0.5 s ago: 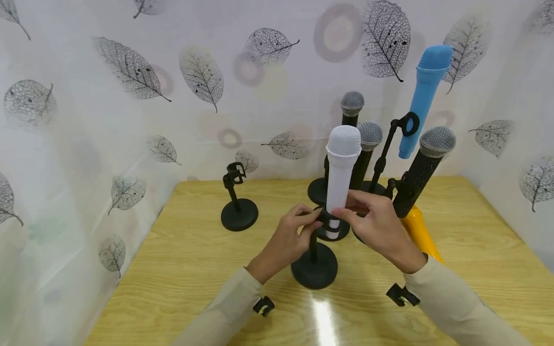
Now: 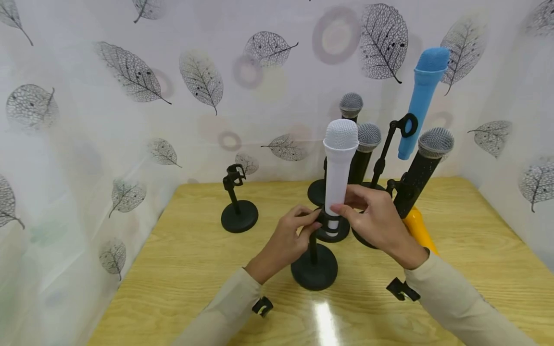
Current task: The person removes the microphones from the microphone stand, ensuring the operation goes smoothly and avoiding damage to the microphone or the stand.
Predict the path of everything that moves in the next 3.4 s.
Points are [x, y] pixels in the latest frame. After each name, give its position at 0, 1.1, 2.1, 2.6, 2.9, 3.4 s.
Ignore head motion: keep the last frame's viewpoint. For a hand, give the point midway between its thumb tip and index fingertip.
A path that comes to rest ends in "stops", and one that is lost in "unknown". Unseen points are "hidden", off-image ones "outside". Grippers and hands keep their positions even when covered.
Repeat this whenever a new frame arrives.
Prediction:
white microphone: [338, 175] [352, 157] [375, 149] [383, 172] [390, 185] [402, 208]
short black microphone stand: [313, 251] [313, 251] [310, 250] [292, 248] [282, 247] [267, 247]
left hand: [323, 218] [324, 219] [315, 235] [296, 232] [284, 231] [268, 229]
right hand: [334, 201] [339, 190] [365, 182] [381, 199] [392, 210] [410, 228]

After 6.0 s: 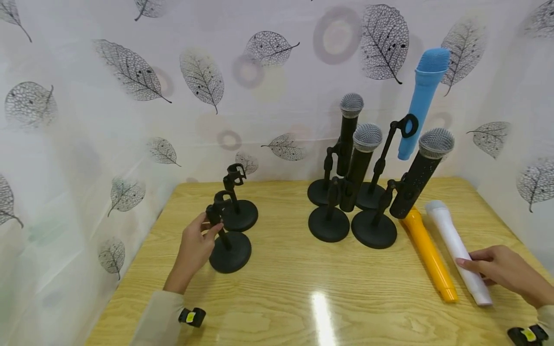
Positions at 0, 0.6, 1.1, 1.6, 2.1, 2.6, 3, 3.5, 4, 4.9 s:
white microphone: [458, 252] [453, 252] [450, 251] [447, 248] stops
black microphone with silver head: [357, 168] [357, 168] [357, 168] [357, 168] [357, 168] [357, 168] [358, 168] [356, 172] [352, 181] [347, 193]
short black microphone stand: [331, 209] [331, 209] [331, 209] [331, 209] [331, 209] [332, 208] [331, 208] [329, 213] [325, 222] [319, 233]
left hand: [221, 221] [220, 223] [226, 250] [282, 255] [321, 206] [339, 188] [340, 190] [338, 196] [334, 205] [329, 219]

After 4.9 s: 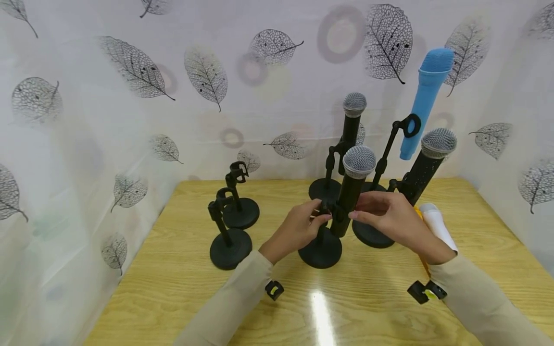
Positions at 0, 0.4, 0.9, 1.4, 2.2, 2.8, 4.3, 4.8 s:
right hand: [351, 209] [345, 205] [340, 211] [339, 213] [339, 209] [342, 212] stops

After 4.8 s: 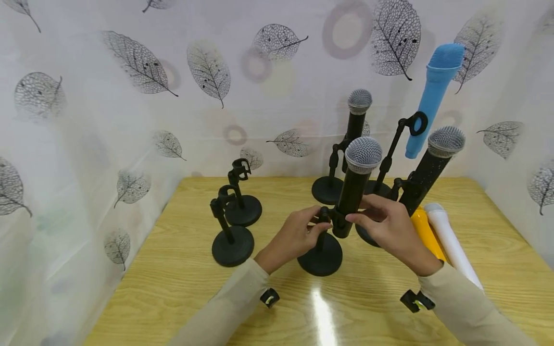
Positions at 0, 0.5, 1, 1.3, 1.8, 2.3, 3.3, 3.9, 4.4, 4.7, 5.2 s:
black microphone with silver head: [352, 188] [352, 185] [354, 186] [355, 181] [357, 181] [356, 178] [359, 171] [364, 165] [363, 162] [367, 160] [371, 155]
right hand: [347, 210] [347, 209] [348, 209] [348, 206] [349, 208] [348, 206] [351, 200] [354, 196] [354, 191] [356, 190] [359, 185]

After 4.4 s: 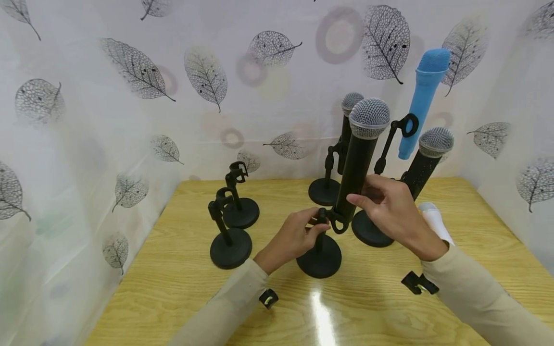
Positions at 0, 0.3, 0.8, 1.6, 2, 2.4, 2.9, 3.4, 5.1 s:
black microphone with silver head: [357, 162] [360, 160] [364, 156] [404, 138] [418, 151] [431, 177] [440, 213] [458, 236] [473, 246]
short black microphone stand: [319, 241] [319, 241] [319, 240] [318, 237] [310, 227] [299, 216] [293, 206] [290, 201] [282, 192]
left hand: [330, 225] [329, 225] [330, 225] [328, 222] [316, 212] [306, 200] [298, 190] [294, 184] [286, 174]
right hand: [348, 190] [350, 190] [353, 185] [385, 171] [404, 184] [427, 206] [446, 235] [467, 253] [482, 257]

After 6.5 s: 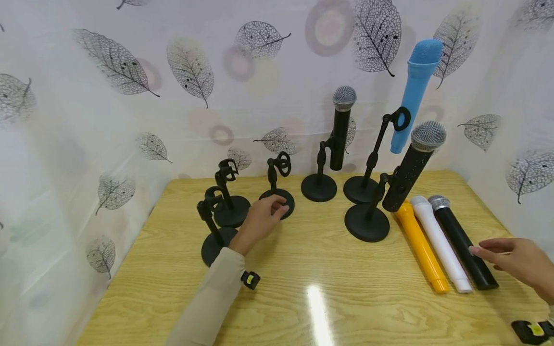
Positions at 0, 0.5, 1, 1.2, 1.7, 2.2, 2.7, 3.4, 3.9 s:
black microphone with silver head: [340, 128] [340, 128] [340, 128] [340, 128] [340, 129] [343, 135] [342, 144] [341, 157] [339, 168]
short black microphone stand: [320, 172] [320, 172] [320, 172] [321, 172] [322, 172] [322, 180] [320, 188] [318, 201] [316, 213]
left hand: [288, 205] [316, 191] [319, 167] [320, 160] [326, 154] [326, 160] [327, 172] [325, 192] [322, 206]
right hand: [478, 248] [452, 245] [407, 250] [390, 249] [366, 244] [357, 239] [351, 229] [352, 205] [351, 189]

